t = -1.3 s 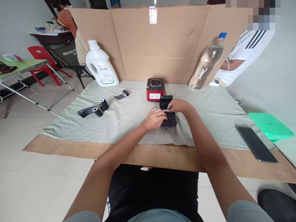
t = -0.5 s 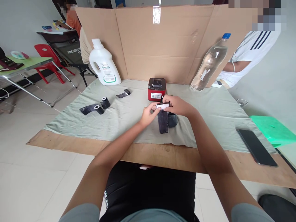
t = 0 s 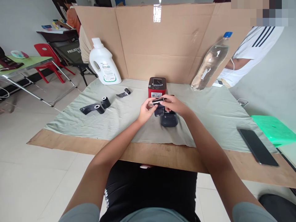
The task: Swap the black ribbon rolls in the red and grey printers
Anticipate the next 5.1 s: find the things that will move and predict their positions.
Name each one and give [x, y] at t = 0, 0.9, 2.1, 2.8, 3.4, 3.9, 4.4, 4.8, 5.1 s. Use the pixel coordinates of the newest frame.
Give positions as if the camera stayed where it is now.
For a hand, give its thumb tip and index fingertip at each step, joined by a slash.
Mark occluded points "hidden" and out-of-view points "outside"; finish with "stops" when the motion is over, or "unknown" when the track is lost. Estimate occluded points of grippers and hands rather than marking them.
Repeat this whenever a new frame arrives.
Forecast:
black ribbon roll: [158, 102] [123, 98] [119, 104] stops
black ribbon roll: [105, 102] [105, 102] [130, 92] [169, 110] [169, 111] hidden hidden hidden hidden
left hand: [158, 106]/[156, 100] [159, 110]/[158, 104] [157, 107]/[156, 106] [165, 119]/[168, 117] [166, 119]/[170, 118] [163, 114]/[167, 108] [158, 115]/[163, 105] [158, 115]/[166, 108] [153, 111]/[156, 100]
right hand: [160, 104]/[159, 102] [124, 98]/[121, 97] [132, 92]/[134, 89] [171, 111]/[170, 108] [174, 96]/[174, 95] [174, 111]/[176, 105] [173, 112]/[175, 106] [166, 119]/[178, 107] [162, 122]/[178, 104]

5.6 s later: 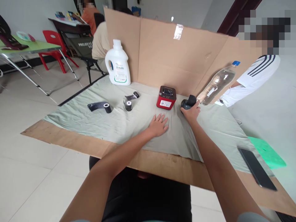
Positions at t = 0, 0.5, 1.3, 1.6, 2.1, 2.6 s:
red printer with black lid: [166, 98] [168, 97] [176, 122] stops
left hand: [168, 127]/[168, 119] [160, 103]/[159, 93] [161, 136]/[162, 118] [159, 136]/[161, 120] [158, 137]/[160, 120] [156, 135]/[160, 119]
right hand: [181, 110]/[198, 102] [168, 104]/[175, 96] [170, 132]/[183, 118] [169, 133]/[182, 119] [172, 133]/[183, 119] [182, 129]/[184, 120]

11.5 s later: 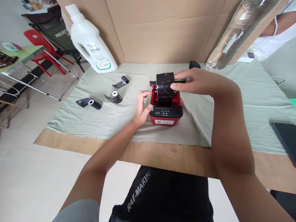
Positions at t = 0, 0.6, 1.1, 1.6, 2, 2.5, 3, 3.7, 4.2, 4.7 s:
black ribbon roll: hidden hidden [163, 101] [153, 87] [145, 89] [140, 86] [141, 86] [146, 96] [149, 95] [140, 95]
left hand: [152, 106]/[153, 94] [161, 120]/[159, 100] [157, 118]/[157, 101] [140, 100]/[141, 89] [144, 97]/[141, 89] [143, 95]/[140, 86] [142, 92]/[142, 85] [155, 105]/[144, 85] [155, 104]/[149, 88] [153, 103]/[150, 91]
right hand: [170, 88]/[180, 91] [164, 89]/[168, 98] [165, 105]/[166, 106] [158, 94]/[153, 89] [150, 93]/[145, 91] [147, 92]/[144, 89] [148, 91]/[144, 84] [159, 95]/[150, 85] [159, 89]/[155, 84] [147, 93]/[147, 89]

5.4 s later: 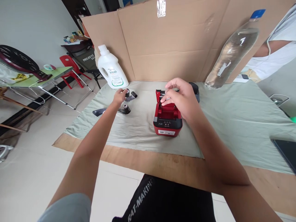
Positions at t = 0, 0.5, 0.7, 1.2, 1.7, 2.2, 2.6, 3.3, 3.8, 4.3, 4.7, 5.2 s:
black ribbon roll: [126, 109] [126, 109] [126, 109] [126, 109] [158, 99] [162, 108] [159, 105] [169, 108] [170, 111] [164, 113] stops
black ribbon roll: [126, 93] [123, 100] [121, 101] stops
left hand: [127, 91]/[126, 94] [124, 99]/[122, 101] [122, 98]/[119, 102] [128, 105]/[125, 104] [154, 104]/[148, 101] [151, 109]/[151, 106] [155, 110]/[155, 106] [136, 103]/[140, 106] [149, 107]/[152, 111] [149, 107]/[151, 112] [150, 108]/[152, 113] [163, 118]/[164, 118]
right hand: [161, 90]/[166, 89] [163, 87]/[168, 88] [164, 87]/[167, 88] [171, 82]/[174, 83] [165, 93]/[163, 95] [165, 111]/[165, 110] [166, 106]/[159, 104] [171, 114]/[166, 99] [173, 115]/[165, 101] [170, 114]/[164, 112] [168, 114]/[165, 113] [169, 104]/[167, 108]

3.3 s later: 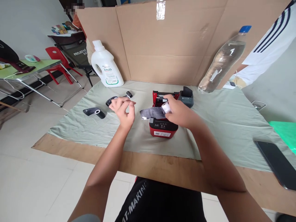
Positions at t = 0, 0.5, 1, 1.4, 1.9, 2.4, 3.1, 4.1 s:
black ribbon roll: [166, 109] [169, 113] [162, 114] [162, 115] [162, 116] hidden hidden hidden
left hand: [133, 103]/[137, 106] [145, 107]/[148, 111] [146, 108]/[147, 113] [147, 108]/[148, 113] [160, 120]/[161, 119] [161, 120]/[162, 118] [161, 112]/[161, 114] [161, 106]/[159, 111]
right hand: [168, 115]/[163, 100] [170, 117]/[163, 102] [166, 116]/[160, 113] [165, 115]/[161, 114] [167, 105]/[164, 109] [173, 108]/[169, 114] [179, 122]/[175, 110] [179, 122]/[175, 110]

